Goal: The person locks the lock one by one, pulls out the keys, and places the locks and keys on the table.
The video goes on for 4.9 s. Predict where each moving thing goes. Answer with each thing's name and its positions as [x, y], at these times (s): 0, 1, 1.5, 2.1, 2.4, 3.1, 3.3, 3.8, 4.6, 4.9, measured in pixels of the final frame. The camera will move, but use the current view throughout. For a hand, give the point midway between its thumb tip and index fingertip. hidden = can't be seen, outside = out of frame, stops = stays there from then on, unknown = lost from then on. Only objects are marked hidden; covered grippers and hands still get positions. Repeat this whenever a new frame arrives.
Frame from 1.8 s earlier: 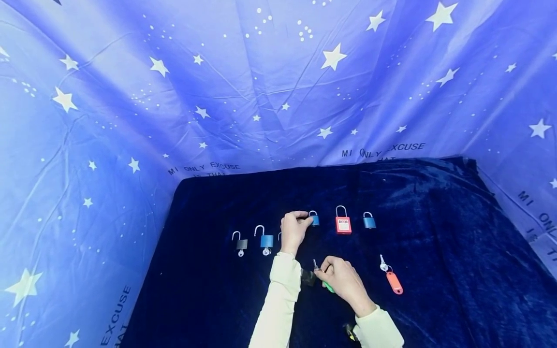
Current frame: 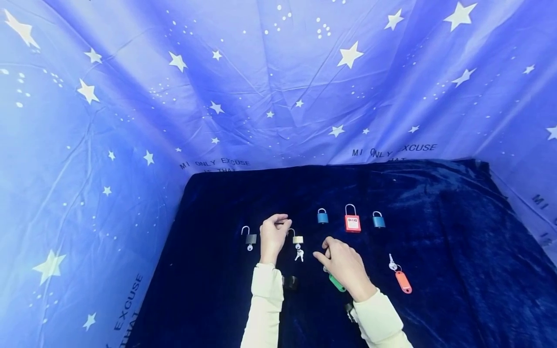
small brass padlock: [298, 239] [298, 239] [299, 239] [297, 237] [298, 236] [299, 236] [299, 236] [301, 233] [301, 229] [303, 229]
left hand: [296, 219] [300, 236] [304, 238] [301, 234] [300, 228] [303, 225] [302, 224] [304, 221] [306, 216] [308, 217]
right hand: [326, 253] [306, 246] [308, 244] [307, 238] [308, 237] [309, 235] [309, 236] [310, 233] [307, 237] [307, 238]

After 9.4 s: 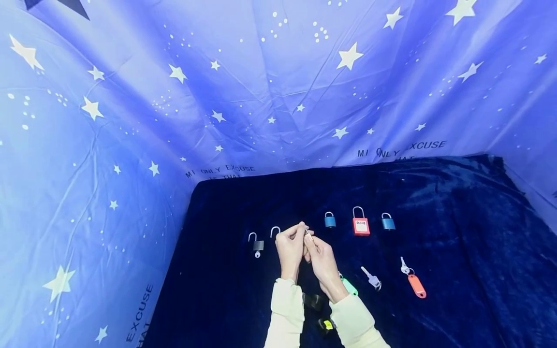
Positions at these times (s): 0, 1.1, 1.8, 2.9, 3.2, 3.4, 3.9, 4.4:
small brass padlock: [308, 233] [304, 229] [304, 229] [302, 221] [299, 213] [298, 212] [302, 216] [306, 220]
bunch of small silver keys: hidden [305, 241] [305, 241] [311, 243] [312, 252] [310, 259] [308, 267] [308, 268]
left hand: [313, 225] [309, 227] [309, 225] [308, 217] [303, 209] [304, 209] [310, 215] [313, 219]
right hand: [312, 243] [312, 242] [312, 242] [319, 250] [319, 258] [318, 266] [318, 272] [319, 275]

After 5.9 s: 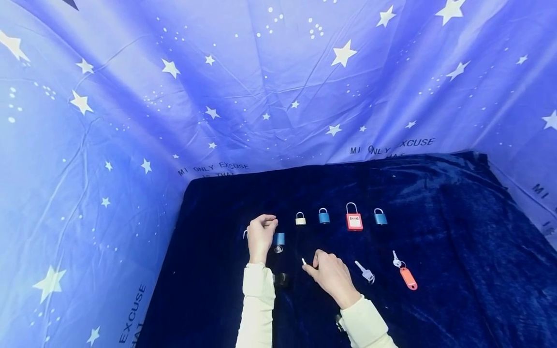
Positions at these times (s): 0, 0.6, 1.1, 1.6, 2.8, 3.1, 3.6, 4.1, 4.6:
left hand: [284, 219] [276, 224] [280, 232] [282, 237] [283, 230] [283, 231] [283, 231] [279, 226] [284, 221]
right hand: [317, 268] [300, 247] [294, 243] [289, 246] [291, 233] stops

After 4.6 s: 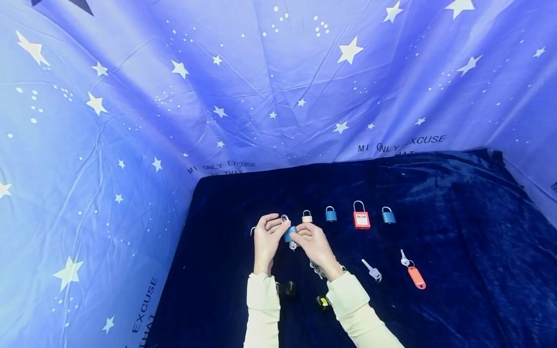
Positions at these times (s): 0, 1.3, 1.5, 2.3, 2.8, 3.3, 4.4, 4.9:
large blue padlock: [290, 232] [287, 229] [287, 228] [289, 226] [293, 224] [288, 221] [277, 217] [279, 214]
round-headed silver key: [292, 246] hidden hidden [293, 242] [292, 237] [291, 232] [286, 238] [286, 245]
left hand: [291, 219] [290, 211] [290, 212] [295, 213] [297, 219] [294, 217] [282, 213] [283, 210]
right hand: [300, 233] [294, 236] [294, 234] [295, 232] [297, 229] [296, 235] [294, 243] [295, 252]

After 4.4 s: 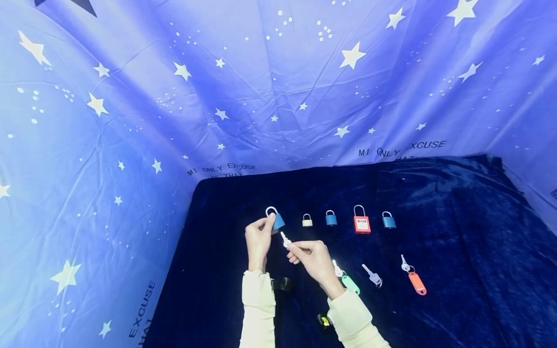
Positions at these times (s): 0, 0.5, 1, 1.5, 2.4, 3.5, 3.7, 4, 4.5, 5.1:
round-headed silver key: [286, 242] [287, 248] [289, 257] [293, 265] [293, 264] hidden hidden hidden hidden hidden
left hand: [283, 216] [284, 213] [288, 217] [293, 222] [286, 219] [257, 227] [256, 230] [257, 235] [261, 239] [265, 240]
right hand: [295, 247] [295, 255] [298, 265] [301, 272] [302, 275] [280, 242] [277, 241] [273, 243] stops

